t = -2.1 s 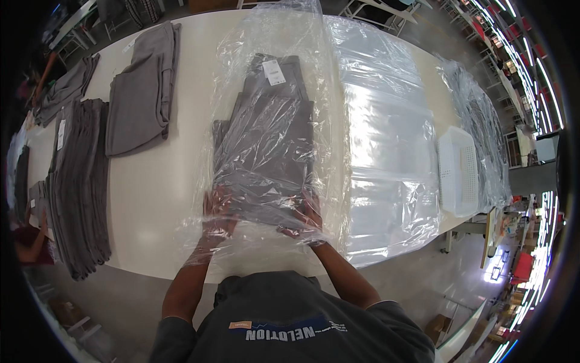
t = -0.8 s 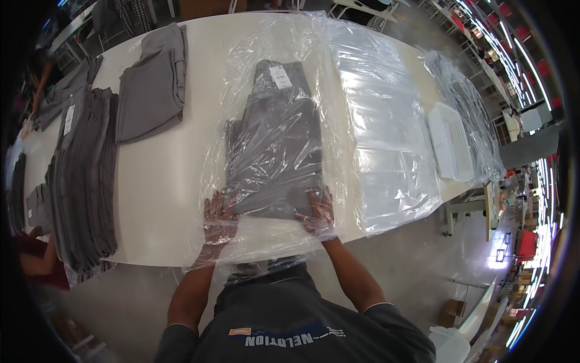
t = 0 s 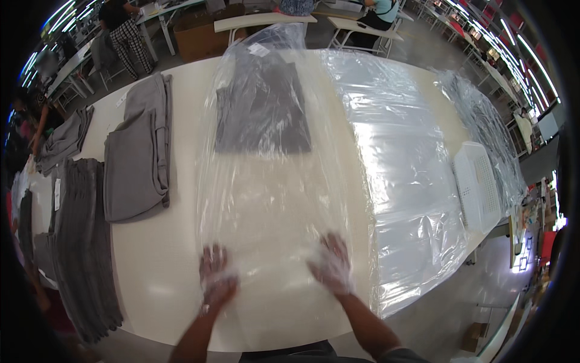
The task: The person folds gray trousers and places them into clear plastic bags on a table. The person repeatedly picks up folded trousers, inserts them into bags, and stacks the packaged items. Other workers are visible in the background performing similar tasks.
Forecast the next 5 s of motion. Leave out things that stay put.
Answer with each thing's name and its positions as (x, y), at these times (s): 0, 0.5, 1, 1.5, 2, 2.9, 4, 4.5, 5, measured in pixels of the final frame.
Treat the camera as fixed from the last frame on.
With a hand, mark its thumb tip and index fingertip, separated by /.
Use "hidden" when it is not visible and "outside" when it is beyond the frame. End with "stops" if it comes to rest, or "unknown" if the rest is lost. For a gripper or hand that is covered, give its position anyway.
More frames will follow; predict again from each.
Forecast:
folded gray trousers with tag: (263, 104) (263, 104) (263, 104) (242, 147) (249, 148) (265, 186) (261, 195) (266, 190) (271, 195)
clear plastic bag: (272, 168) (256, 254) (255, 225) (254, 184) (256, 172) (270, 201) (265, 213) (270, 208) (274, 216)
left hand: (236, 272)/(223, 250) (237, 329)/(240, 305) (262, 296)/(269, 284) (226, 223)/(221, 220) (223, 215)/(221, 216) (228, 263)/(217, 258) (239, 277)/(216, 263) (225, 267)/(208, 257) (228, 276)/(213, 266)
right hand: (310, 264)/(319, 240) (306, 318)/(332, 294) (284, 233)/(279, 221) (276, 206)/(280, 198) (299, 200)/(303, 194) (316, 243)/(318, 238) (297, 260)/(301, 253) (317, 247)/(313, 243) (314, 248)/(318, 239)

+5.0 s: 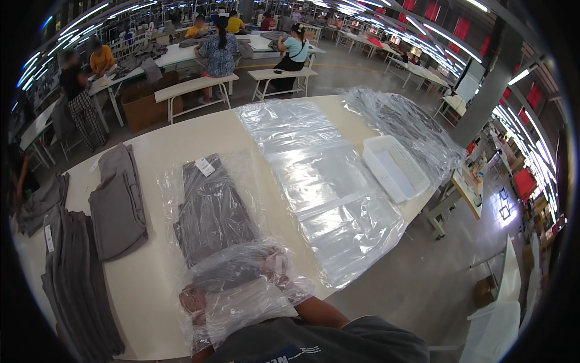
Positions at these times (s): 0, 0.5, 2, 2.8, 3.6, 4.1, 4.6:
folded gray trousers with tag: (216, 223) (218, 235) (213, 238) (217, 223) stops
clear plastic bag: (222, 238) (227, 251) (218, 247) (228, 235) (231, 220) (203, 227) (200, 227)
white tissue paper sheet: (396, 172) (396, 172) (396, 172) (396, 172) (396, 172) (386, 178) (385, 180)
left hand: (201, 291)/(188, 286) (206, 311)/(193, 307) (239, 309)/(228, 291) (222, 250)/(244, 253) (219, 294)/(198, 276) (203, 298)/(179, 274) (202, 302)/(187, 288)
right hand: (261, 257)/(262, 250) (267, 277)/(269, 269) (247, 290)/(247, 275) outside/(221, 347) (387, 157)/(389, 167) (368, 171)/(376, 165) (377, 170)/(377, 166)

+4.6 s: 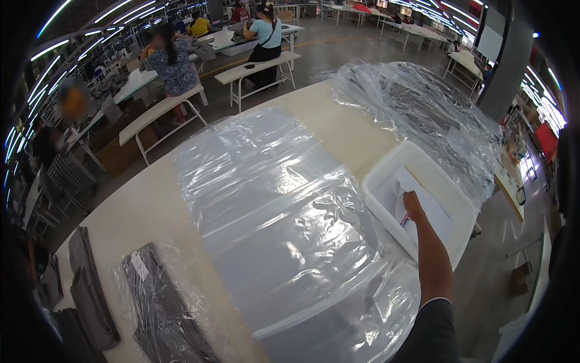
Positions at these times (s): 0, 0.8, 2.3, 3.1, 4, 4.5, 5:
clear plastic bag: (169, 313) (185, 340) outside (161, 344) (149, 339) stops
white tissue paper sheet: (415, 207) outside (178, 346) (161, 329) (152, 326) stops

